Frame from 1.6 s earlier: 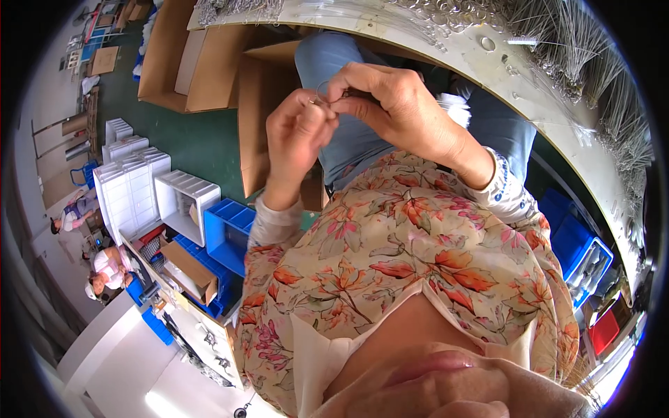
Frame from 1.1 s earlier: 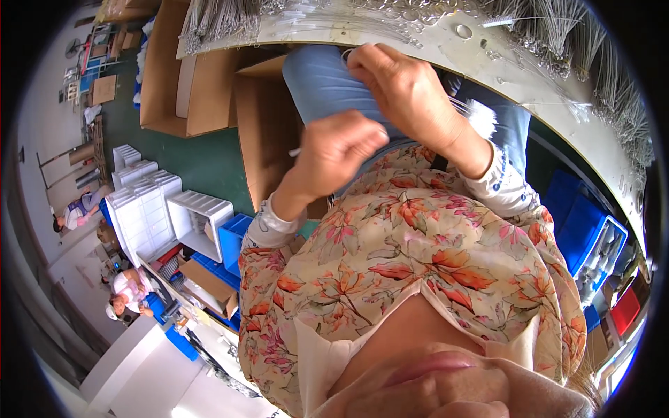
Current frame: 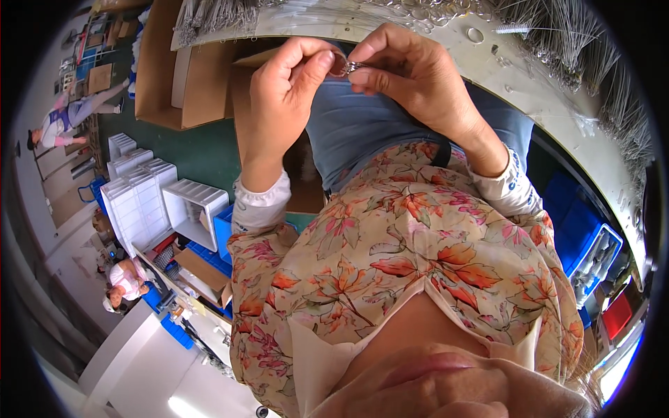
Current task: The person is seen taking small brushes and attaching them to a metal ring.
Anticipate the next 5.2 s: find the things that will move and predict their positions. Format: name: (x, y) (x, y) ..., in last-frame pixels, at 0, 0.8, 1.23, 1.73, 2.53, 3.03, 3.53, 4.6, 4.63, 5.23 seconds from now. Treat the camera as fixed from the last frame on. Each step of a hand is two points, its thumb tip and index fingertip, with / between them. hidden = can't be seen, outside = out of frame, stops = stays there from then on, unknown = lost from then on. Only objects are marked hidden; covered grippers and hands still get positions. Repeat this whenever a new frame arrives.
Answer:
ring of white wire brushes: (353, 69) (336, 107) (323, 66) (290, 158) hidden hidden hidden hidden hidden hidden
ring of white wire brushes: hidden hidden hidden hidden hidden hidden outside (346, 69) (346, 68) (351, 59)
left hand: (337, 58)/(342, 58) (290, 62)/(307, 52) (301, 58)/(316, 60) (315, 137)/(313, 133) (319, 145)/(318, 141) (307, 136)/(311, 134) (379, 67)/(413, 53) (374, 88)/(384, 74) (373, 87)/(383, 73) (372, 79)/(380, 69)
right hand: (356, 81)/(354, 63) (329, 85)/(329, 62) (316, 42)/(313, 60) (445, 4)/outside unknown

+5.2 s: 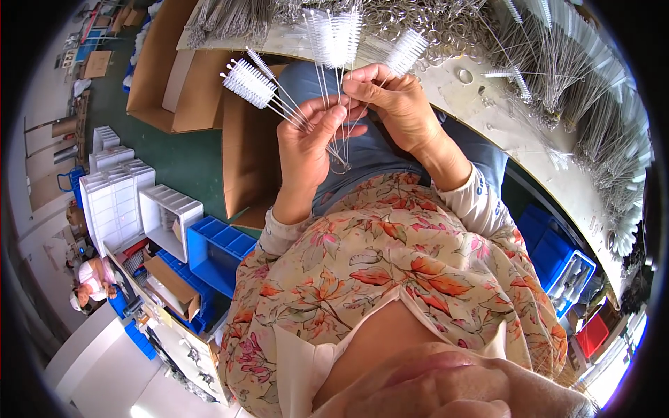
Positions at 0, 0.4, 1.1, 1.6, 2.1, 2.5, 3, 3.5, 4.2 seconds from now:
ring of white wire brushes: (322, 89) (315, 94) (306, 109) (298, 144) (292, 150) (222, 149) (249, 150) (282, 150) (299, 147)
left hand: (338, 108)/(347, 99) (328, 110)/(334, 100) (325, 120)/(332, 111) (280, 158)/(289, 149) (247, 143)/(254, 127) (164, 155)/(174, 144) (192, 164)/(194, 146) (266, 142)/(260, 136) (252, 120)/(262, 109)
right hand: (355, 86)/(347, 81) (351, 84)/(344, 82) (351, 96)/(344, 86) (283, 102)/(281, 93) (341, 124)/(338, 94) (499, 151)/(502, 141) (546, 138)/(545, 136) (293, 160)/(290, 140) (308, 120)/(287, 102)

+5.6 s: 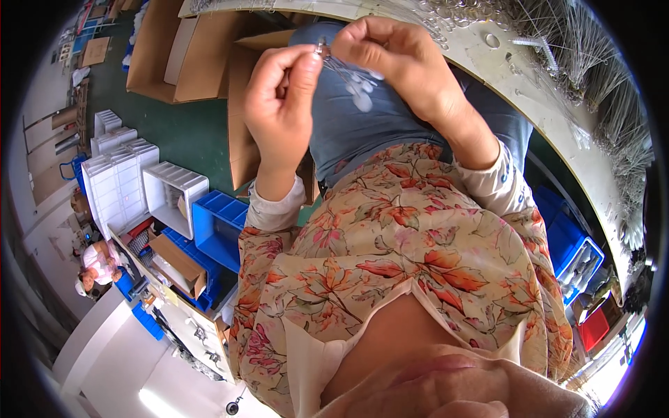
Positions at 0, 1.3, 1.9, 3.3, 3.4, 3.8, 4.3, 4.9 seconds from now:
ring of white wire brushes: (345, 75) (438, 89) (485, 123) (303, 82) (288, 86) (249, 99) (296, 156) (296, 147)
single thin wire brush: (340, 52) (316, 109) (317, 123) hidden hidden hidden hidden hidden
left hand: (314, 57)/(313, 51) (302, 88)/(316, 101) (383, 85)/(382, 86) (278, 52)/(299, 46) (267, 68)/(292, 55) (297, 78)/(298, 65) (311, 149)/(309, 147) (268, 120)/(268, 115)
right hand: (348, 45)/(335, 50) (351, 105)/(340, 99) (414, 78)/(416, 70) (324, 75)/(323, 52) (310, 61)/(320, 44) (331, 66)/(325, 77) (461, 70)/(452, 69) outside

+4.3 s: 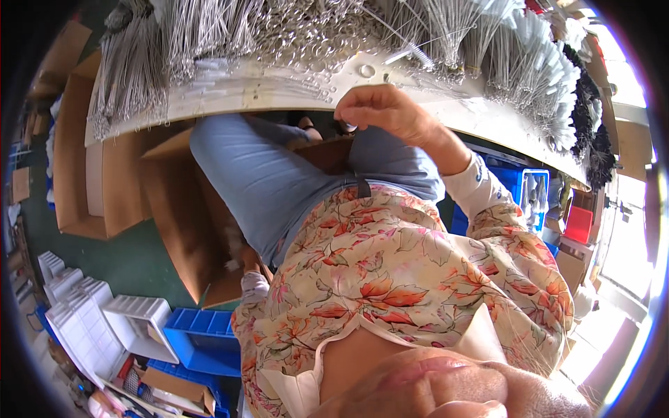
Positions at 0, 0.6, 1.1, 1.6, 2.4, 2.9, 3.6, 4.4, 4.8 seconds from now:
ring of white wire brushes: hidden hidden hidden hidden (198, 191) (210, 187) (248, 260) (155, 240) (190, 217)
left hand: (246, 238)/(243, 236) (198, 230)/(195, 225) (220, 234)/(221, 228) (245, 208)/(267, 164) (229, 216)/(249, 187) (242, 200)/(240, 183) (207, 224)/(210, 219) (108, 257)/(114, 252) (140, 250)/(143, 242)
right hand: (346, 116)/(338, 117) outside unknown

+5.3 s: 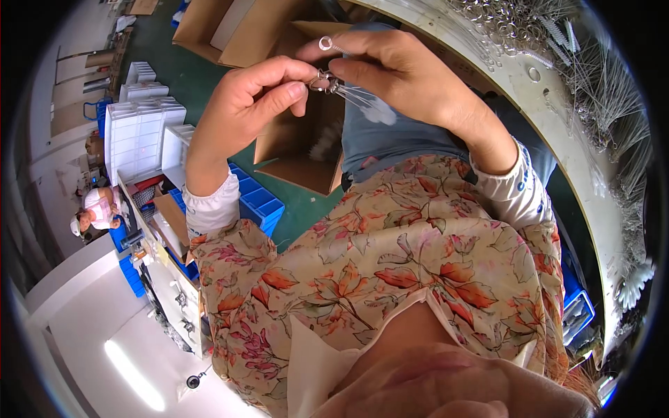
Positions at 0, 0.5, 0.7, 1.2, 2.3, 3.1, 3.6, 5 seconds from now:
ring of white wire brushes: (353, 96) (336, 98) (343, 92) (340, 108) (338, 81) (349, 73) (364, 80) (404, 75)
single thin wire brush: (350, 50) (396, 65) (400, 55) (400, 83) (386, 60) (404, 81) (410, 39) (356, 75)
left hand: (302, 86)/(320, 80) (312, 75)/(321, 70) (305, 84)/(317, 87) (296, 93)/(307, 91) (322, 63)/(323, 53) (332, 62)/(330, 45) (332, 49)/(336, 41) (396, 61)/(396, 47)
right hand: (339, 60)/(318, 42) (348, 74)/(352, 64) (359, 74)/(356, 64) (371, 88)/(363, 76) (345, 87)/(343, 80) (358, 77)/(355, 73) (392, 54)/(388, 37) (418, 44)/(408, 46)

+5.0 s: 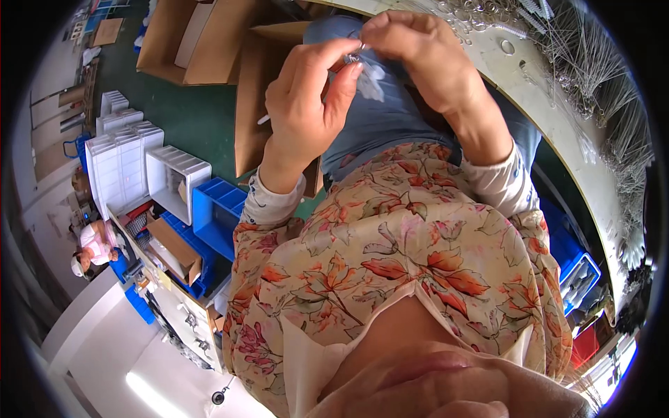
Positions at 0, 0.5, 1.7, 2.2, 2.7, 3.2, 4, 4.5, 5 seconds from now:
ring of white wire brushes: (363, 74) (350, 62) (505, 131) (519, 139) (460, 96) (300, 59) (255, 116) (260, 156) (289, 132)
left hand: (352, 60)/(350, 46) (306, 43)/(325, 43) (401, 82)/(406, 94) (456, 122)/(457, 121) (410, 41)/(422, 38) (276, 44)/(293, 47) (292, 92)/(294, 81) (318, 135)/(315, 133) (263, 135)/(266, 129)
right hand: (373, 38)/(364, 41) (351, 62)/(352, 53) (429, 97)/(430, 86) (492, 94)/(496, 86) (426, 103)/(447, 76) (303, 73)/(306, 52) (288, 58)/(302, 74) (359, 93)/(355, 100) (343, 100)/(339, 106)

